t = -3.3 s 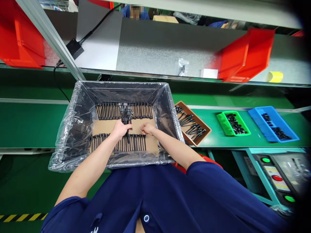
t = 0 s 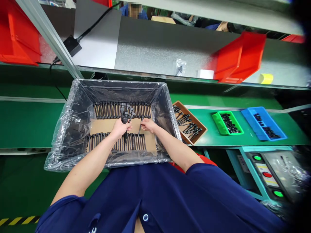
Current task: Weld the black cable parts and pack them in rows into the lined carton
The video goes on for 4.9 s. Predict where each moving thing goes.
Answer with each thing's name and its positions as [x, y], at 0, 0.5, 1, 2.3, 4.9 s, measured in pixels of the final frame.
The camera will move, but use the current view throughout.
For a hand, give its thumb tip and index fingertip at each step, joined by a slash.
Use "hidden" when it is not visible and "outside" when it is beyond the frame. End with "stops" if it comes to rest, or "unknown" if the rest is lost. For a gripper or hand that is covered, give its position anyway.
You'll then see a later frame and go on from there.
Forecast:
black cable part: [140, 127] [147, 142] [147, 142] [147, 142] hidden
right hand: [140, 123]/[141, 124] [142, 140]/[146, 142] [138, 124]/[139, 127] [148, 136]/[151, 137] unknown

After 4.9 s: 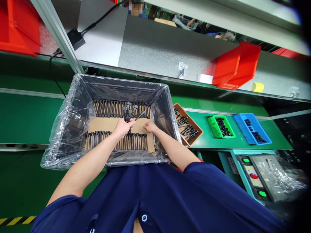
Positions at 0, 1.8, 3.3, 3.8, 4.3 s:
black cable part: [139, 116] [141, 117] [152, 140] hidden hidden

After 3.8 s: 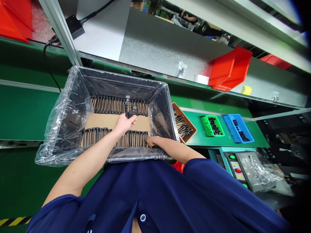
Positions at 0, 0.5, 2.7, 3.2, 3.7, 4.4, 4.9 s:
bundle of black cable parts: [129, 109] [130, 112] hidden [125, 107] [118, 109] hidden hidden
black cable part: hidden hidden hidden hidden hidden [124, 116] [108, 116]

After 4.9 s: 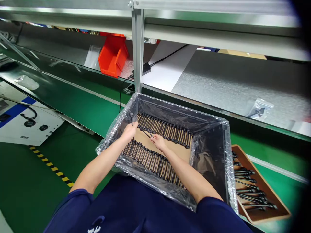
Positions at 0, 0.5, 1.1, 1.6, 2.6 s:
bundle of black cable parts: hidden [110, 121] [109, 119] [110, 120] [138, 129]
black cable part: [147, 133] [140, 129] [140, 130] hidden hidden
right hand: [149, 137]/[151, 138] [141, 130]/[141, 131] [141, 129]/[141, 130] unknown

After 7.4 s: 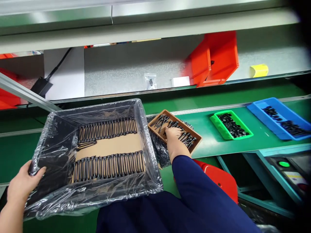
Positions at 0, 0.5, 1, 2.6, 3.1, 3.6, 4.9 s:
bundle of black cable parts: [174, 129] [161, 126] [135, 119] [20, 165] [20, 160] [28, 159] [37, 158]
left hand: [45, 166]/[31, 160] [45, 167]/[34, 163] [62, 166]/[61, 151] [17, 158]/[26, 155] [25, 155]/[28, 153] [35, 154]/[37, 152] [45, 155]/[45, 151]

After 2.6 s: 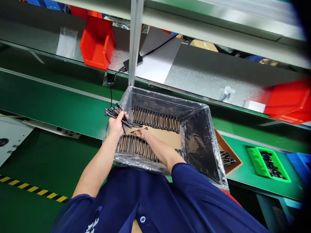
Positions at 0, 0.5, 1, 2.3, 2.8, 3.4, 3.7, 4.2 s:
bundle of black cable parts: [119, 117] [119, 114] [122, 115] [123, 117] [125, 117] [128, 117] [133, 120] [126, 115]
black cable part: hidden hidden hidden hidden hidden hidden [137, 120] [138, 132]
left hand: [124, 111]/[122, 111] [126, 111]/[122, 110] [130, 113]/[126, 112] [131, 117]/[129, 114] unknown
right hand: [138, 130]/[136, 131] [133, 128]/[130, 127] [131, 127]/[129, 127] [136, 131]/[137, 131] [128, 130]/[126, 128] [138, 118]/[135, 118] [140, 117]/[138, 117] [144, 131]/[144, 131]

